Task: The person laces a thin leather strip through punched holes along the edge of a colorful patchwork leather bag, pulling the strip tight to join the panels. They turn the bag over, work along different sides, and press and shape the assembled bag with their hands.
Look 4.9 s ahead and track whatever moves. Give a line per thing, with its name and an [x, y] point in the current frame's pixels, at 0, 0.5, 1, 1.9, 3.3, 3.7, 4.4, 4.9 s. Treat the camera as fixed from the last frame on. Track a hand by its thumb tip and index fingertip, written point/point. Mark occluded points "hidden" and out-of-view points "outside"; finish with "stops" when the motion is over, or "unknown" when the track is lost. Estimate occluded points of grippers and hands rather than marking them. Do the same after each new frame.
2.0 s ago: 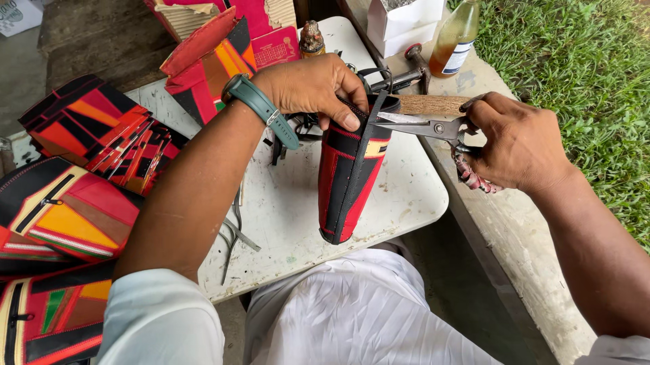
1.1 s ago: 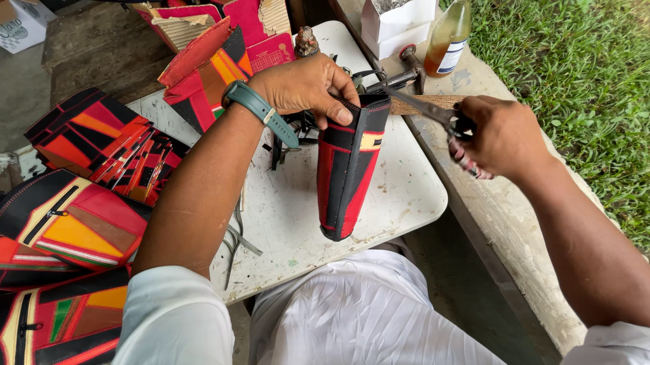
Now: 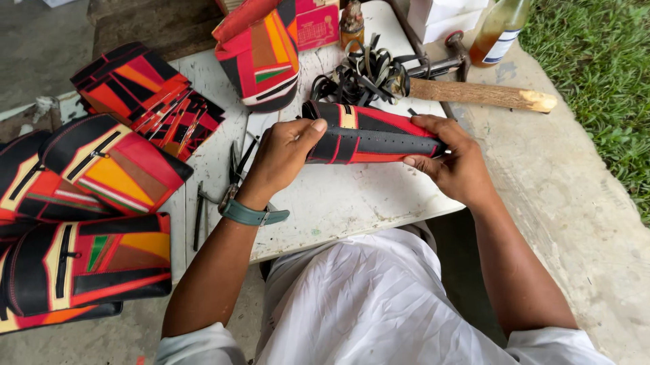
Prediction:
red and black patchwork leather bag: [371, 135] [372, 148] [416, 138] [586, 178] [601, 170] [587, 189] [576, 171] [571, 172]
left hand: [321, 123]/[307, 148] [331, 150]/[348, 148] [387, 162]/[391, 153] [499, 264]/[498, 258] [629, 124]/[624, 64] [637, 156]/outside [603, 155]/[631, 89] [597, 154]/[623, 88]
right hand: [403, 161]/[414, 119] [407, 166]/[416, 125] [474, 186]/[482, 124] [537, 207]/[545, 179] [586, 132]/[586, 109] [588, 147]/[597, 123] [512, 182]/[528, 152] [505, 245]/[517, 224]

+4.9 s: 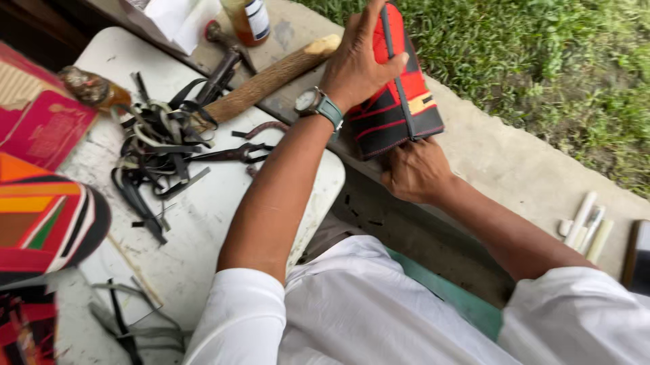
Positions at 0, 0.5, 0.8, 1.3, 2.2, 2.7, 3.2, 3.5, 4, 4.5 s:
red and black patchwork leather bag: [394, 86] [386, 86] [395, 100] [405, 108] [399, 94] [401, 103] [399, 106] [396, 104] [381, 81] [361, 76]
left hand: [400, 60]/outside [402, 43]/outside [360, 51]/[346, 28] [324, 96]/[316, 78] [319, 64]/[302, 42] [397, 66]/[363, 26] [395, 72]/[367, 33] [392, 67]/[359, 31] [332, 44]/[325, 54] [356, 122]/[346, 91]
right hand: [395, 174]/[391, 149] [405, 159]/[399, 142] [378, 106]/[378, 89] [373, 108]/[367, 92] [365, 94]/[356, 67] [365, 122]/[359, 92] [366, 156]/[353, 126] [384, 166]/[368, 144] [445, 145]/[419, 120] [380, 104]/[372, 81]

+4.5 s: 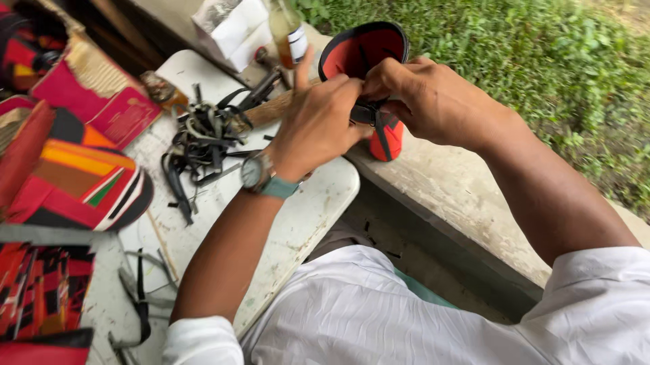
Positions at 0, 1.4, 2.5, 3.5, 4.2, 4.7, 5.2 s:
red and black patchwork leather bag: [370, 86] [289, 180] [291, 194] [278, 193] [278, 193] [289, 194] [288, 180]
thick wooden stick: [276, 107] [295, 97] [368, 108] [355, 69] [423, 58] [434, 58] [383, 37]
left hand: [365, 129]/[356, 99] [238, 198]/[236, 205] [248, 200]/[201, 184] [372, 172]/[364, 172] [403, 179]/[397, 172] [251, 201]/[235, 194] [248, 193]/[234, 178]
right hand: [385, 112]/[377, 88] [341, 88]/[321, 50] [409, 102]/[397, 124] [364, 86]/[363, 98] [440, 19]/[421, 34] [408, 78]/[416, 51] [351, 55]/[368, 34]

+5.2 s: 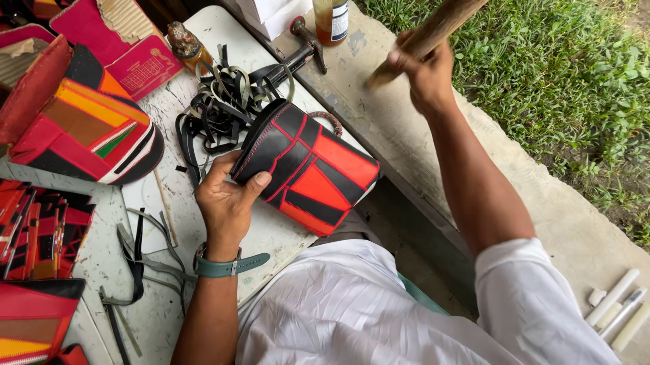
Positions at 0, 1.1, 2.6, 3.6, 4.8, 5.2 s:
red and black patchwork leather bag: [310, 167] [456, 157] [467, 101] [480, 123] stops
thick wooden stick: [437, 28] [630, 116] [543, 76] [616, 70] [575, 83] [574, 102]
left hand: [264, 174]/[252, 155] [411, 173]/[425, 122] [446, 164]/[428, 81] [438, 175]/[443, 114] [439, 168]/[448, 112] [433, 162]/[446, 111]
right hand: [396, 43]/[418, 22] [567, 136]/[645, 90] [574, 71]/[627, 50] [635, 53]/outside [570, 78]/[632, 33] [561, 119]/[617, 72]

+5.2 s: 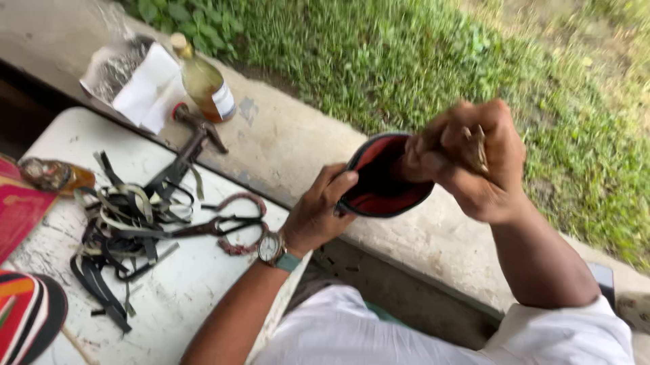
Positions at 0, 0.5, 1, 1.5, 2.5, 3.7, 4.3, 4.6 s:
red and black patchwork leather bag: [386, 175] [382, 168] [381, 170] [380, 166] [376, 163] [380, 165] [388, 164] [393, 173]
thick wooden stick: [447, 157] [441, 158] [443, 153] [447, 146] [419, 143] [426, 147] [448, 145] [439, 160]
left hand: [359, 208]/[353, 174] [360, 208]/[347, 168] [370, 211]/[350, 166] [365, 210]/[348, 164] [362, 204]/[348, 161] [364, 205]/[350, 161] [371, 208]/[357, 160] [367, 200]/[356, 164]
right hand: [443, 167]/[467, 135] [450, 148]/[485, 124] [461, 141]/[487, 126] [425, 136]/[449, 109] [404, 147]/[421, 125] [436, 131]/[463, 108] [432, 133]/[457, 117] [430, 133]/[450, 113]

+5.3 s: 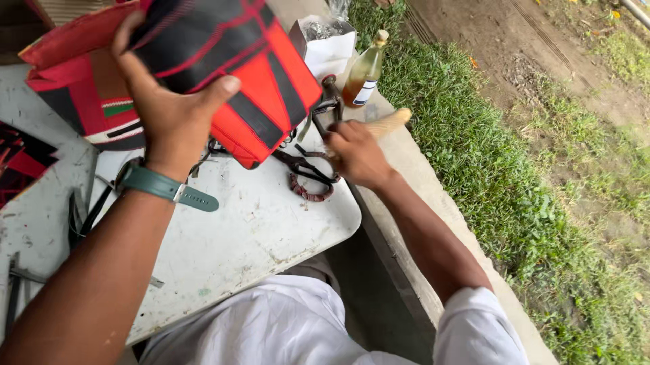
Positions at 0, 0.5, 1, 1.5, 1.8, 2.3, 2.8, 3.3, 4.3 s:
red and black patchwork leather bag: [232, 76] [260, 116] [258, 119] [264, 138] [258, 145] [267, 146] [289, 147] [289, 165] [273, 212]
thick wooden stick: [371, 130] [361, 128] [368, 142] [378, 163] [378, 160] [356, 144] [369, 147] stops
left hand: [236, 82]/[150, 22] [213, 111]/[216, 89] [202, 120]/[226, 107] [215, 140]/[242, 129] [220, 148]/[240, 138] [223, 147]/[246, 138] [235, 160]/[255, 149] [237, 162]/[264, 150] [207, 196]/[244, 186]
right hand: [337, 158]/[333, 145] [303, 179]/[309, 131] [318, 176]/[334, 124] [367, 113]/[374, 105] [353, 148]/[362, 143] [343, 121]/[354, 105] [255, 204]/[256, 150] [210, 314]/[189, 241] [362, 195]/[334, 141]

